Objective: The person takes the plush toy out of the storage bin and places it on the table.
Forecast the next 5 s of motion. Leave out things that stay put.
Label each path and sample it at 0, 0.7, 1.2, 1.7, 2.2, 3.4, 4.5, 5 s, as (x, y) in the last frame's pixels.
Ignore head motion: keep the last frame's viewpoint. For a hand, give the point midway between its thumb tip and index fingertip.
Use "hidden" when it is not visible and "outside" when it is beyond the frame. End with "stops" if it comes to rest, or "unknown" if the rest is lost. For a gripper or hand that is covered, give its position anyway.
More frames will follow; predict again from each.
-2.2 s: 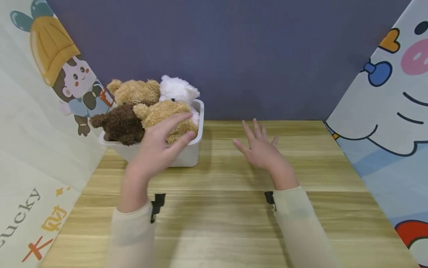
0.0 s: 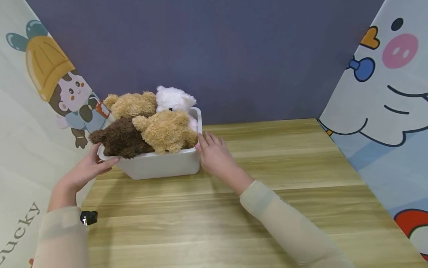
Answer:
tan teddy bear: (169, 133) (169, 133) (161, 133) (160, 134) (163, 133) (185, 107) (239, 99) (229, 115)
right hand: (198, 139) (185, 124) (154, 126) (157, 129) (159, 124) (204, 82) (255, 76) (236, 92)

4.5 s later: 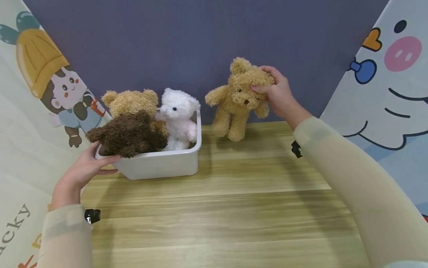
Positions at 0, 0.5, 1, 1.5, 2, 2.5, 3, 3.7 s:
tan teddy bear: (240, 99) (230, 115) (228, 118) (225, 121) (224, 121) (224, 116) stops
right hand: (257, 75) (237, 92) (233, 98) (228, 103) (229, 102) (229, 93) (231, 86) (218, 68)

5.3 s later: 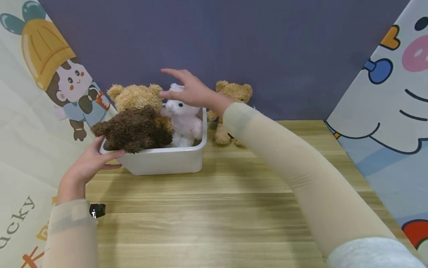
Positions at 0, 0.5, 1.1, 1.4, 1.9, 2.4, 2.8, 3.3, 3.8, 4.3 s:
dark brown teddy bear: (133, 130) (133, 130) (124, 135) (124, 135) (125, 135) (121, 134) (119, 129) (123, 119) (131, 107) (140, 88)
right hand: (160, 80) (130, 106) (121, 128) (121, 130) (123, 130) (120, 129) (119, 119) (126, 103) (140, 89) (166, 68)

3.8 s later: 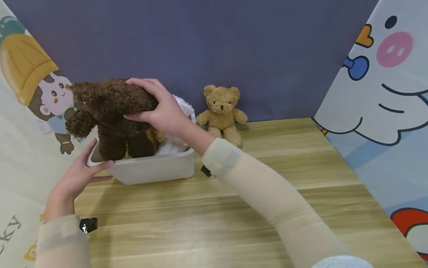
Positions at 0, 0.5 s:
dark brown teddy bear: (116, 115) (125, 96)
right hand: (124, 97) (148, 76)

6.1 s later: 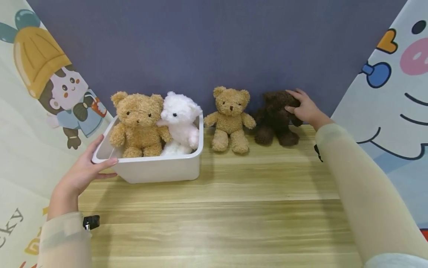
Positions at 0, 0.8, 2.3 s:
right hand: (290, 96) (292, 83) (190, 78)

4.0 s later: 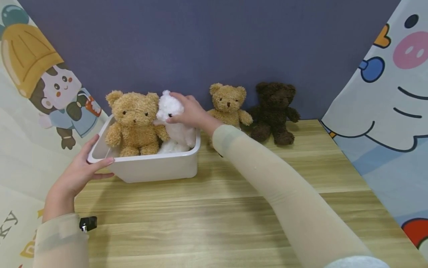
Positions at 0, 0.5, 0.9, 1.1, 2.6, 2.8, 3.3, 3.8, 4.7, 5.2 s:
white teddy bear: (176, 124) (175, 124) (176, 121) (177, 119) (191, 97) (196, 92) (217, 85) (233, 88) (243, 120) (234, 143)
right hand: (168, 105) (167, 108) (168, 104) (170, 102) (193, 67) (201, 62) (235, 57) (255, 64) (253, 97) (239, 122)

